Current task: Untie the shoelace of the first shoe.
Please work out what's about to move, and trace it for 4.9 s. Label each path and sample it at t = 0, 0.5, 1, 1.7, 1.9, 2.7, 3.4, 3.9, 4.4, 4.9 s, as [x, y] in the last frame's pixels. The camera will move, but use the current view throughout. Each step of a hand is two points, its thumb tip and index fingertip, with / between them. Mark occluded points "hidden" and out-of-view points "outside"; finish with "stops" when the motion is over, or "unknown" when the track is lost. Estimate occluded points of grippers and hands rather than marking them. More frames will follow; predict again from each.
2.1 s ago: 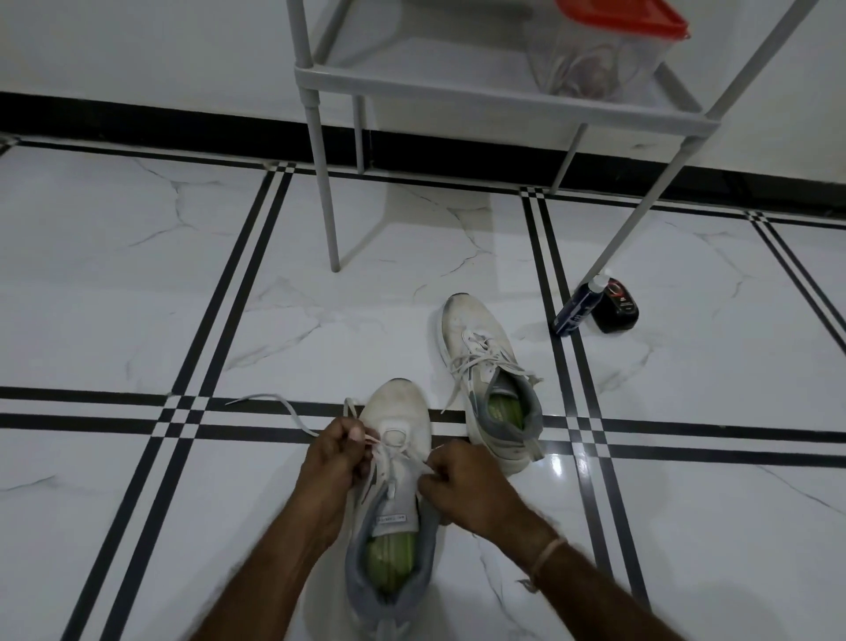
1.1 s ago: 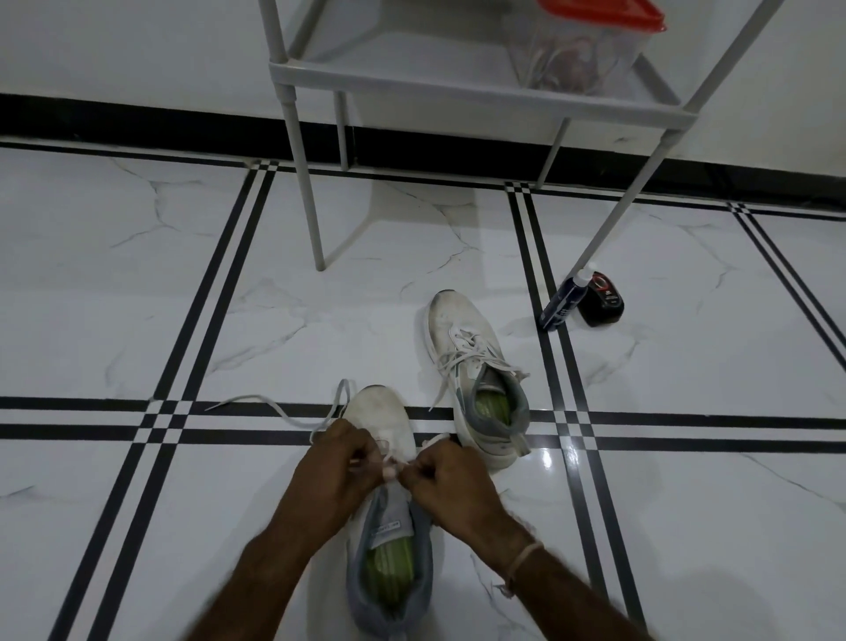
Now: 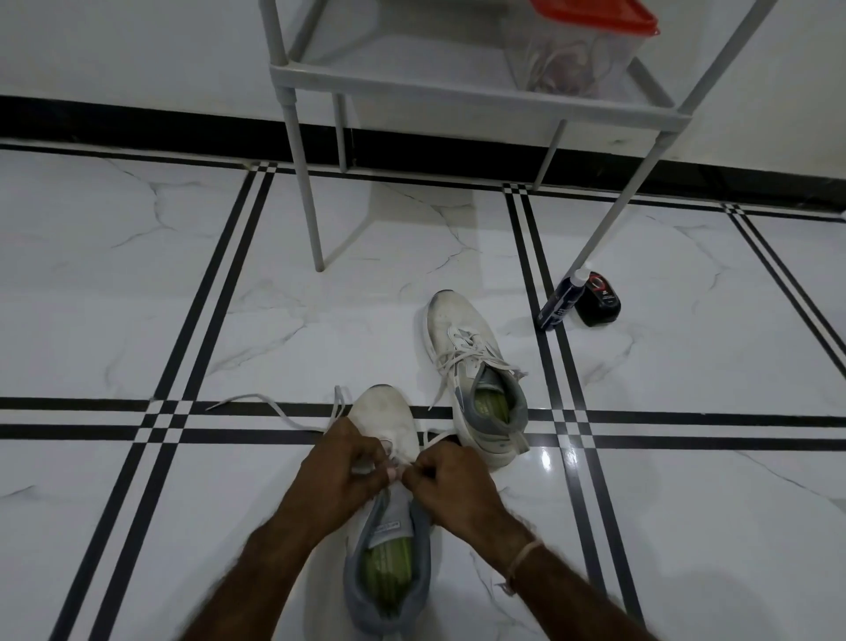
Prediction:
white shoelace: [387, 459] [391, 460] [390, 459] [391, 457] [342, 459] [368, 438] [361, 448] [380, 443] stops
left hand: [402, 472]/[386, 472] [392, 462]/[393, 451] [380, 452]/[381, 460] [391, 451]/[385, 461] [313, 442]/[315, 444] [350, 480]/[347, 487] [374, 479]/[367, 490] [374, 478]/[368, 487] [373, 477]/[364, 488] [376, 471]/[363, 487]
right hand: [400, 466]/[413, 492] [392, 465]/[414, 492] [400, 462]/[413, 482] [399, 464]/[414, 477] [407, 458]/[422, 477] [401, 423]/[407, 433] [385, 456]/[391, 459] [393, 432]/[406, 435] [382, 455]/[393, 453] [382, 449]/[394, 447]

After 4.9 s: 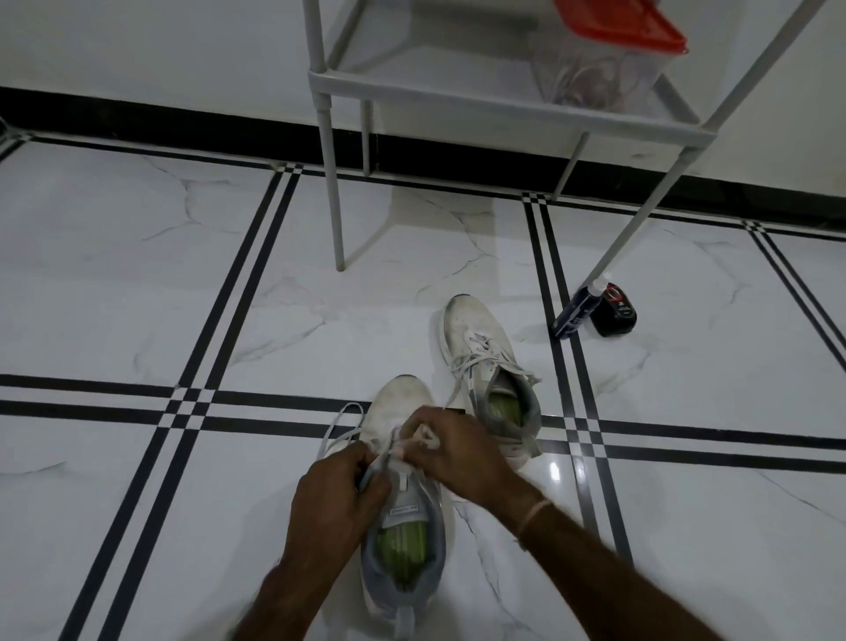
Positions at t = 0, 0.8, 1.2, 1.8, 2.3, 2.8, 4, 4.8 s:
white sneaker with green insole: [402, 500] [398, 499] [395, 503] [392, 515] [400, 520] stops
white shoelace: [397, 443] [391, 442] [382, 447] [385, 448] [394, 449] [389, 455] [425, 433] [395, 457]
left hand: [391, 466]/[377, 481] [383, 471]/[373, 473] [378, 467]/[372, 472] [370, 472]/[368, 480] [389, 469]/[377, 481] [394, 469]/[386, 474] [386, 462]/[377, 460] [397, 456]/[377, 462]
right hand: [398, 445]/[409, 444] [425, 428]/[432, 394] [410, 466]/[396, 447] [407, 441]/[412, 441] [403, 445]/[415, 442] [404, 455]/[413, 452] [439, 401]/[438, 416] [396, 450]/[404, 437]

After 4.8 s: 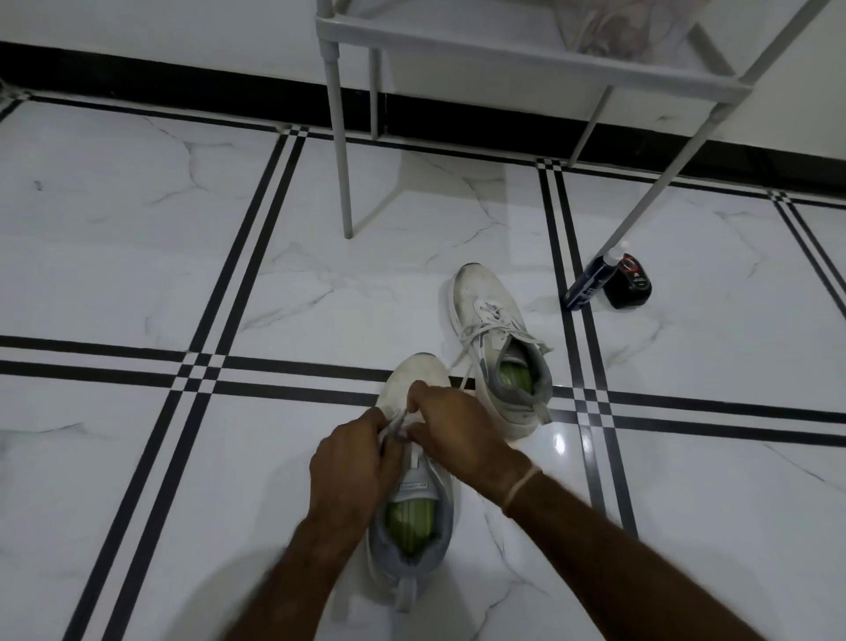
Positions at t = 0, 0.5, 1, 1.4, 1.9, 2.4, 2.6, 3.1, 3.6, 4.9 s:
white shoelace: [404, 423] [425, 414] [446, 423] [448, 421] [432, 403] [453, 408] [433, 411] [429, 411] [431, 404] [485, 377]
left hand: [407, 422]/[387, 427] [397, 427]/[384, 433] [398, 430]/[387, 433] [396, 427]/[385, 433] [416, 424]/[403, 419] [425, 435]/[414, 439] [424, 433]/[406, 436] [419, 436]/[405, 441] [421, 437]/[405, 441] [455, 433]/[410, 380]
right hand: [405, 416]/[413, 403] [417, 407]/[431, 404] [443, 375]/[455, 395] [446, 359]/[462, 370] [429, 361]/[428, 349] [481, 357]/[480, 374] [432, 408]/[443, 418] [433, 411]/[438, 418] [433, 395]/[433, 408] [496, 322]/[481, 341]

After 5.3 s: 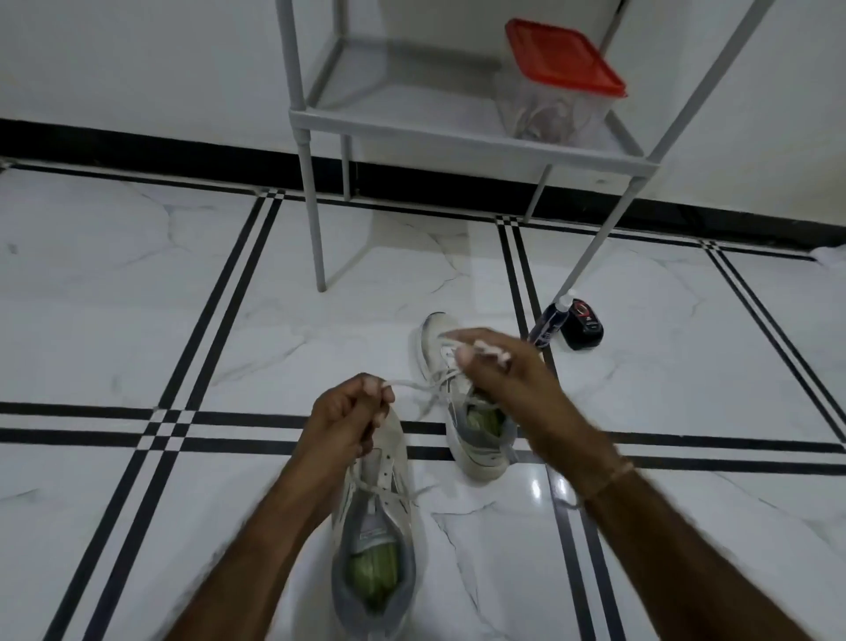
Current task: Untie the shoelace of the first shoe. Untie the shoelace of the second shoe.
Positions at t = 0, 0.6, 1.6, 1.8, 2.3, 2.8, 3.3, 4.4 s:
white sneaker with green insole: [374, 522] [374, 522] [374, 522] [374, 522] [374, 522] [374, 522] [357, 495] [374, 419]
white sneaker with green insole: [467, 397] [467, 397] [467, 397] [467, 397] [467, 397] [467, 397] [467, 397] [445, 456]
white shoelace: [456, 363] [492, 392] [523, 425] [578, 433] [626, 493] stops
white shoelace: [449, 377] [449, 377] [449, 377] [449, 377] [449, 377] [449, 377] [449, 377] [446, 441]
left hand: [379, 377]/[393, 405] [430, 403]/[441, 430] [499, 423]/[515, 432] [552, 440]/[562, 446] [602, 517]/[609, 493] [538, 479]/[532, 458] [348, 492]/[329, 472] [438, 492]/[434, 439]
right hand: [463, 351]/[444, 344] [527, 344]/[504, 353] [505, 424]/[509, 424] [569, 424]/[558, 432] [596, 504]/[644, 487] [543, 485]/[552, 457] [366, 511]/[374, 464] [479, 476]/[493, 478]

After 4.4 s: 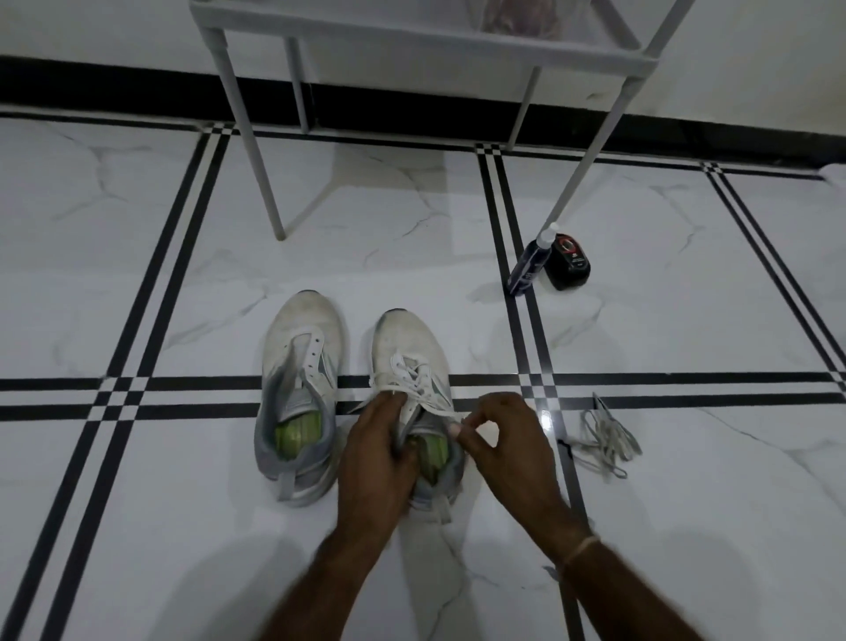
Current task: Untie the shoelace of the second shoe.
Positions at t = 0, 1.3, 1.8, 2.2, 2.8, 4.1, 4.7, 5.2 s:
white sneaker with green insole: [416, 410] [427, 417] [429, 416] [429, 416] [422, 426] [431, 441] stops
white shoelace: [418, 394] [415, 389] [417, 354] [429, 370] [410, 380] [435, 407] stops
left hand: [409, 446]/[403, 394] [408, 394]/[410, 390] [311, 290]/[332, 285] [437, 401]/[430, 383] [414, 381]/[423, 372] [420, 386]/[436, 417] [337, 343]/[301, 341] [440, 429]/[439, 406]
right hand: [451, 429]/[465, 430] [417, 397]/[423, 396] [468, 351]/[469, 357] [507, 286]/[497, 278] [417, 417]/[425, 403] [464, 397]/[458, 416] [502, 384]/[516, 358] [447, 446]/[461, 406]

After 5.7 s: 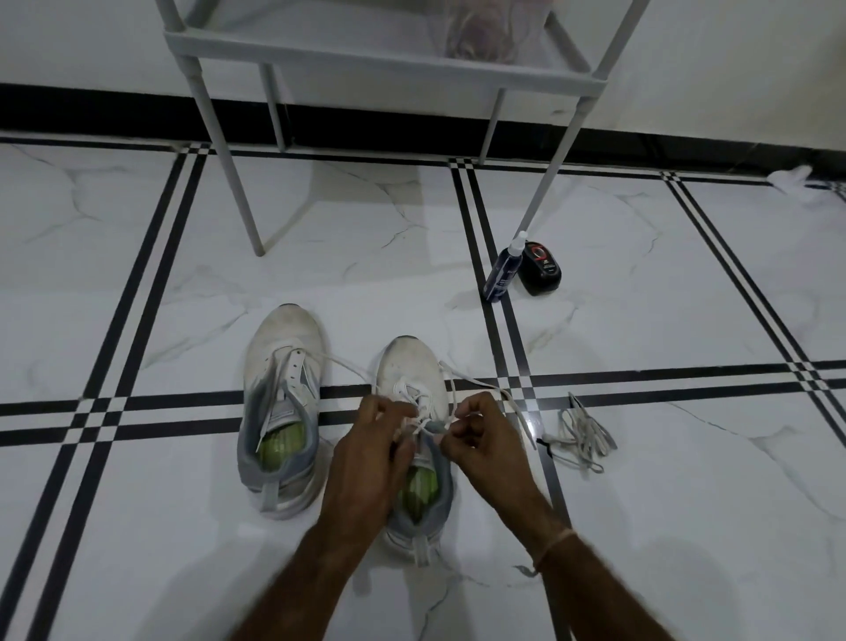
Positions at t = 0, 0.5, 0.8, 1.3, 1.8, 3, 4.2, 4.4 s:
white sneaker with green insole: [415, 447] [412, 451] [415, 453] [416, 447] [403, 440] [420, 445] [422, 465] [426, 461]
white shoelace: [422, 418] [408, 414] [417, 414] [422, 419] [399, 402] [426, 417] [424, 439] [424, 435]
left hand: [412, 433]/[418, 419] [389, 413]/[371, 411] [417, 434]/[410, 438] [420, 432]/[420, 421] [329, 364]/[357, 380] [425, 425]/[425, 410] [404, 455]/[407, 436] [412, 460]/[416, 446]
right hand: [439, 444]/[455, 421] [435, 447]/[454, 433] [434, 447]/[449, 435] [437, 442]/[450, 436] [433, 443]/[439, 435] [443, 438]/[453, 434] [423, 453]/[430, 445] [422, 431]/[423, 440]

